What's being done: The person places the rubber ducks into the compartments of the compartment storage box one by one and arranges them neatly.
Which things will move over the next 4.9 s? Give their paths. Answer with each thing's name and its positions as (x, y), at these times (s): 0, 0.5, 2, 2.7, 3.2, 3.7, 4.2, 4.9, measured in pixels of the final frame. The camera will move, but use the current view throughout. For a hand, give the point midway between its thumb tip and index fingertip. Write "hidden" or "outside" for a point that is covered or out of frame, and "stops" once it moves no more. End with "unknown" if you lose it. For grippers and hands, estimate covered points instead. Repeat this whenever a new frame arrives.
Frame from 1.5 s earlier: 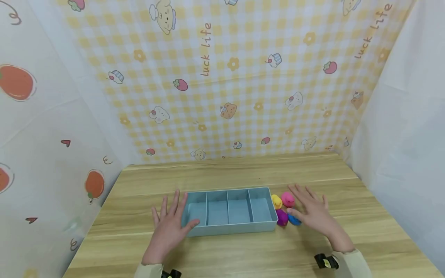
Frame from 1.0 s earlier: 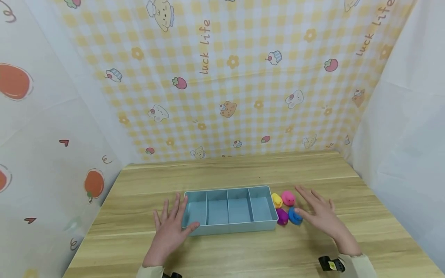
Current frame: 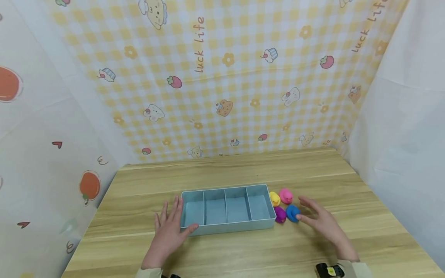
blue rubber duck: (293, 213) (293, 213) (294, 206) (284, 201) (275, 198) (261, 197) (250, 198) (232, 201)
right hand: (297, 207) (294, 212) (295, 208) (285, 201) (275, 198) (262, 198) (249, 201) (230, 203)

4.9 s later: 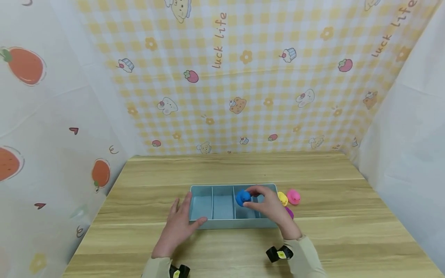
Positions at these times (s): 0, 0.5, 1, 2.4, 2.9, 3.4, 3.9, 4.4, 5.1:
blue rubber duck: (243, 198) (230, 198) (217, 200) (201, 205) (201, 208) stops
right hand: (241, 200) (227, 200) (214, 201) (195, 207) (195, 210) (196, 212) (197, 206) (205, 201) (221, 200)

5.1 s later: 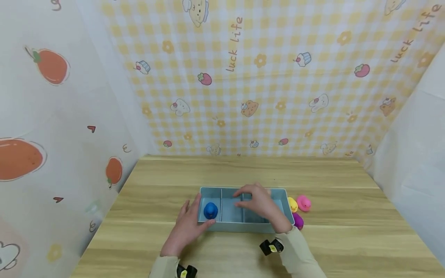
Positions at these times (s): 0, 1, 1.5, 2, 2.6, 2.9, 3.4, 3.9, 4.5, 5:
purple rubber duck: (298, 221) (298, 221) (298, 221) (298, 221) (298, 221) (298, 221) (298, 221) (298, 221) (303, 218) (307, 212)
right hand: (231, 202) (256, 202) (266, 204) (280, 204) (298, 210) (299, 218) (296, 223) (297, 223) (303, 220) (308, 212)

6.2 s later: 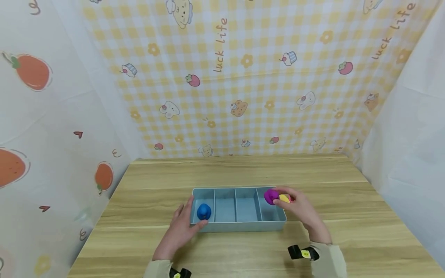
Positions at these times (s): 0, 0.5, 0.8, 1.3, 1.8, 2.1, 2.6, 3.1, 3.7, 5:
purple rubber duck: (272, 197) (261, 198) (256, 198) (245, 200) (231, 203) (225, 205) (224, 207) (224, 210) stops
right hand: (271, 196) (261, 199) (255, 199) (242, 201) (228, 205) (222, 206) (220, 209) (219, 213) (219, 212) (239, 208)

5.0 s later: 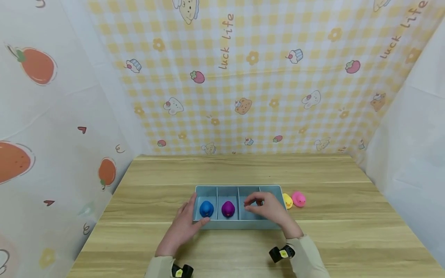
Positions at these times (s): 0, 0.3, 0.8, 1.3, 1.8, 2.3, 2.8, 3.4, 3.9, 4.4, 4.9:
pink rubber duck: (299, 199) (299, 199) (299, 199) (299, 199) (299, 199) (299, 199) (300, 198) (300, 197) (300, 194) (293, 193) (282, 193)
right hand: (242, 207) (251, 208) (265, 207) (282, 202) (294, 198) (299, 196) (299, 200) (299, 199) (300, 196) (292, 194) (282, 195)

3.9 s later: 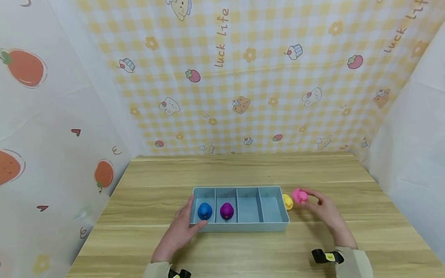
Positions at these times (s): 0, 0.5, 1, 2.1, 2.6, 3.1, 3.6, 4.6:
pink rubber duck: (300, 196) (293, 195) (282, 195) (253, 201) (248, 205) (247, 208) stops
right hand: (300, 197) (292, 195) (282, 196) (252, 204) (246, 208) stops

